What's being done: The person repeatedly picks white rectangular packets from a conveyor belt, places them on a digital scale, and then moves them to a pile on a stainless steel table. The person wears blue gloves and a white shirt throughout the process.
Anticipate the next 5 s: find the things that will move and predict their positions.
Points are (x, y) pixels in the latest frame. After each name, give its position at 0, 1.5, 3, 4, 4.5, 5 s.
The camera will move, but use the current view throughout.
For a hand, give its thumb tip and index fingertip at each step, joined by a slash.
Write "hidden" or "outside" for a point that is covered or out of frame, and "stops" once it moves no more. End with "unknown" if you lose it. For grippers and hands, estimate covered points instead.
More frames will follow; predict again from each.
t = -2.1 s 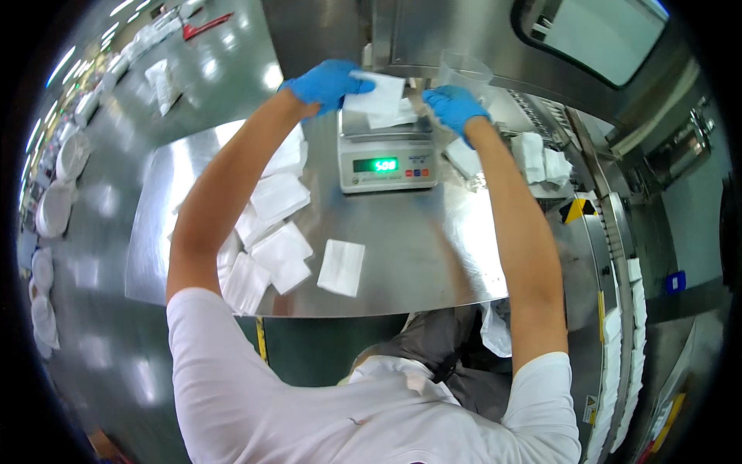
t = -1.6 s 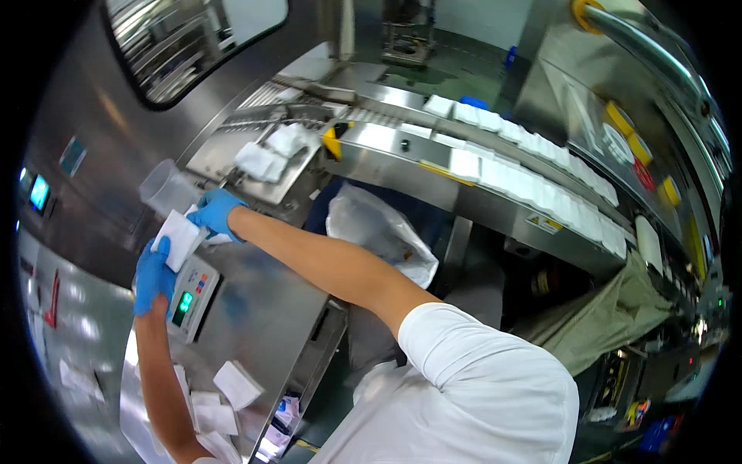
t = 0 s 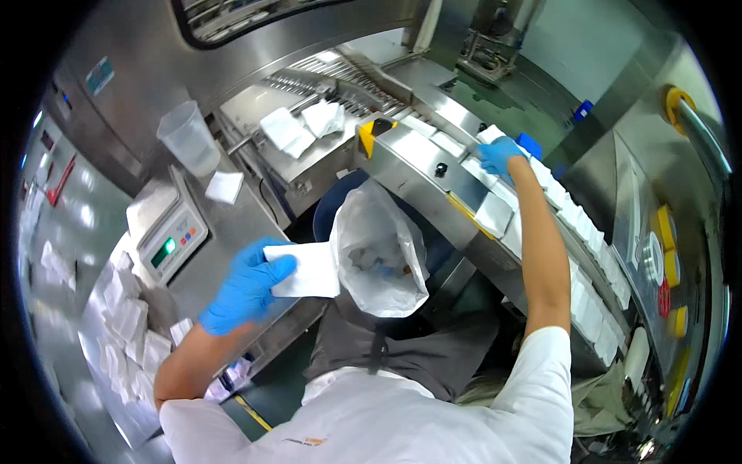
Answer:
white folded wipe packet: (304, 269) (169, 268) (156, 206) (233, 162) (182, 169) (156, 200)
left hand: (294, 259)/(297, 250) (161, 273)/(160, 258) (156, 211)/(154, 188) (229, 166)/(229, 150) (180, 170)/(178, 157) (146, 183)/(137, 178)
right hand: (477, 146)/(480, 151) (266, 261)/(264, 240) (301, 252)/(302, 241) (232, 191)/(241, 175) (258, 206)/(263, 184) (309, 218)/(306, 206)

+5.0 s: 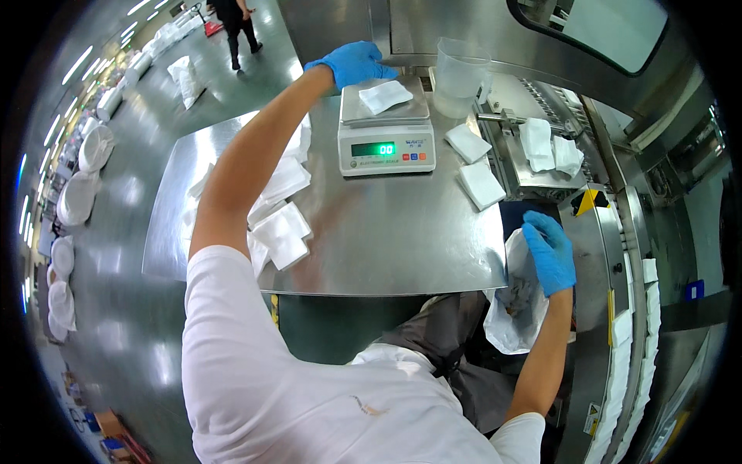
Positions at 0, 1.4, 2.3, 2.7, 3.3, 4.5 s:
white folded wipe packet: (385, 96) (580, 279) hidden hidden hidden hidden
white folded wipe packet: (286, 223) (286, 223) (286, 223) (286, 223) (256, 252) (381, 247)
white folded wipe packet: hidden hidden hidden hidden (283, 224) (380, 258)
white folded wipe packet: (288, 248) (288, 248) (288, 248) (288, 248) (288, 248) (387, 265)
left hand: (392, 75)/(376, 63) (593, 303)/(591, 283) (649, 250)/(645, 227) (495, 292)/(505, 254) (265, 270)/(244, 250) (386, 283)/(366, 212)
right hand: (527, 229)/(528, 217) (577, 302)/(580, 286) (523, 400)/(529, 389) (518, 326)/(519, 307) (281, 239)/(310, 193) (405, 242)/(399, 228)

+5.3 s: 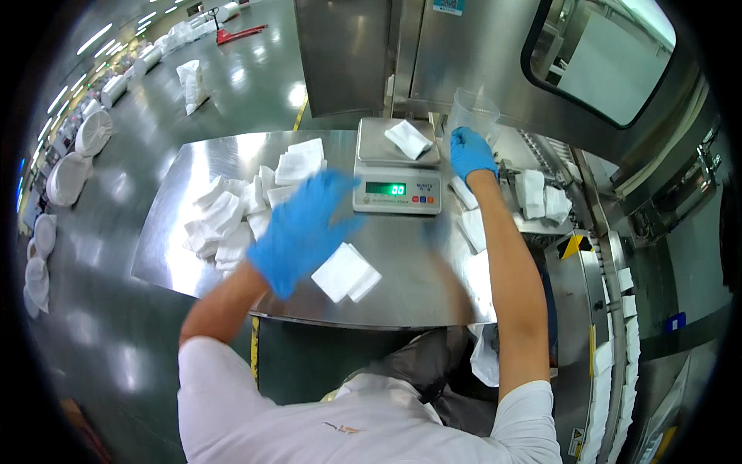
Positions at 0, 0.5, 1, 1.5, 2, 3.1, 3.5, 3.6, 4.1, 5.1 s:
white folded wipe packet: (408, 139) (408, 139) (427, 145) (474, 164) (494, 191) (395, 133) (397, 135) (389, 131) (543, 274) hidden
left hand: (356, 217)/(353, 179) (390, 113)/(383, 110) (418, 144)/(414, 137) (465, 157)/(469, 146) (492, 188)/(505, 173) (394, 123)/(392, 95) (390, 137)/(391, 112) (384, 140)/(387, 117) (543, 259)/(543, 252) (358, 308)/(347, 241)
right hand: (451, 133)/(453, 136) (456, 143)/(459, 155) (436, 141)/(437, 150) (470, 181)/(467, 178) (486, 211)/(490, 209) (521, 316)/(525, 305) (515, 330)/(516, 320) (511, 325)/(511, 317) (555, 267)/(548, 261) (447, 275)/(446, 260)

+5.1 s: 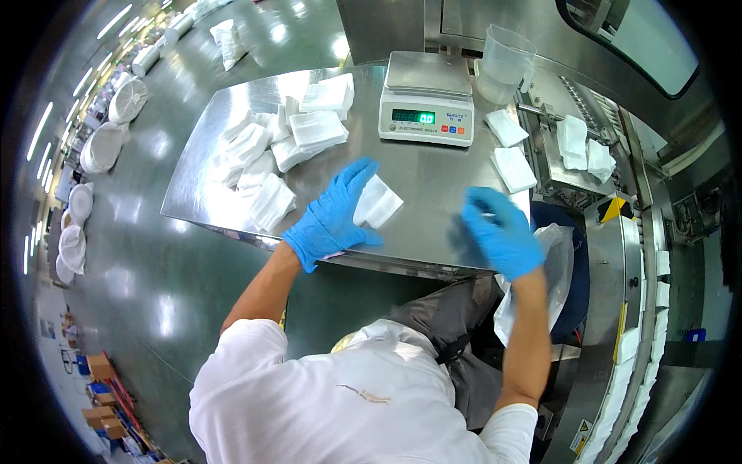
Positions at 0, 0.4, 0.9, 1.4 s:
white folded wipe packet: (369, 200) (370, 202) (404, 74) (417, 72)
left hand: (378, 237)/(371, 166) (354, 209)/(360, 175) (391, 66)/(401, 65) (422, 53)/(411, 34)
right hand: (474, 210)/(476, 196) (390, 212)/(398, 191) (421, 232)/(428, 214) (483, 296)/(489, 280)

